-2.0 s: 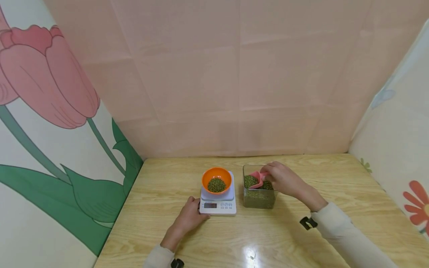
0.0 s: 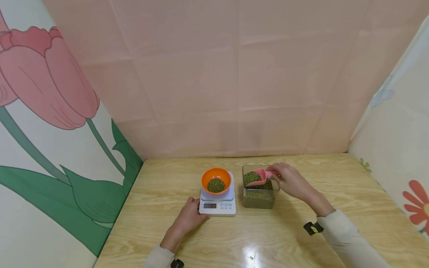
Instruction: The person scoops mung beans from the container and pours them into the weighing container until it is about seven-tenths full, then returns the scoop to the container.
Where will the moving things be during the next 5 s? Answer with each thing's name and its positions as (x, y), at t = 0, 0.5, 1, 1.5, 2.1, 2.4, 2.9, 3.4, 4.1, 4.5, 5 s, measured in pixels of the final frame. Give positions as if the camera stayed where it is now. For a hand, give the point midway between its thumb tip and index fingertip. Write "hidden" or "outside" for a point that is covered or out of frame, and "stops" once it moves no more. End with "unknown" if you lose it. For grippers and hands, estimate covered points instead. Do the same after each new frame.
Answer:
pink plastic scoop: (259, 176) (260, 175) (261, 174) (261, 172) (259, 170) (258, 169) (253, 168) (250, 166) (243, 165) (238, 166) (234, 168)
right hand: (275, 175) (278, 172) (280, 171) (280, 170) (279, 168) (277, 167) (272, 167) (269, 164) (261, 163) (256, 165) (251, 167)

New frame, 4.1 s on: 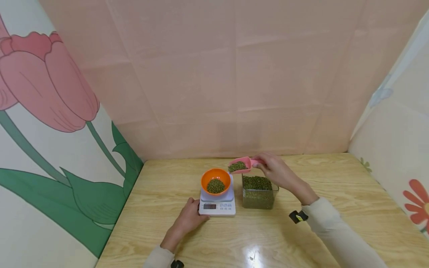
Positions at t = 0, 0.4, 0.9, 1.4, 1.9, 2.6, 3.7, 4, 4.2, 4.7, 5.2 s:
pink plastic scoop: (242, 165) (237, 167) (233, 169) (230, 170) (229, 171) stops
right hand: (260, 164) (255, 166) (250, 167) (248, 167) (246, 168) stops

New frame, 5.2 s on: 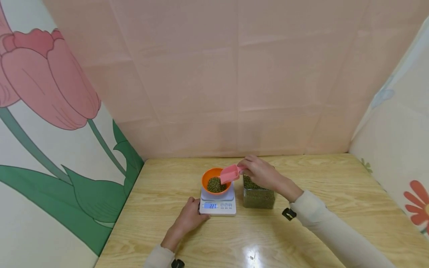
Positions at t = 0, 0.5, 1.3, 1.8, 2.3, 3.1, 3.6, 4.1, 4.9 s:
pink plastic scoop: (231, 173) (234, 173) (241, 170) (247, 169) (256, 168) (267, 170) (269, 173) (268, 175) (265, 178)
right hand: (247, 171) (252, 170) (260, 167) (266, 166) (276, 165) (284, 166) (284, 169) (281, 171) (278, 176)

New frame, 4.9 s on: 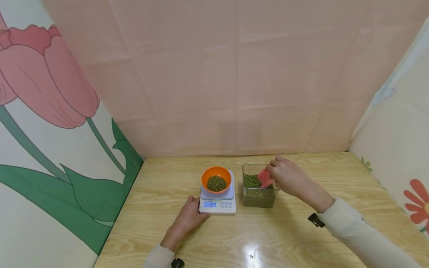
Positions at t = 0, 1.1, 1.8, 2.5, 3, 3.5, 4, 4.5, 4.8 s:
right hand: (278, 175) (276, 175) (274, 176) (270, 179) (268, 180) (266, 180) (267, 181) (270, 180) (269, 177)

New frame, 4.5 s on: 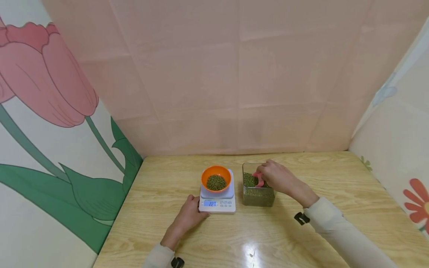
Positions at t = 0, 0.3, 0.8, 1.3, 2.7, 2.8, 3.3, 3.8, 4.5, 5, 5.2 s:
right hand: (270, 179) (269, 176) (269, 175) (270, 174) (273, 173) (273, 173) (275, 173) (277, 170) (279, 169) stops

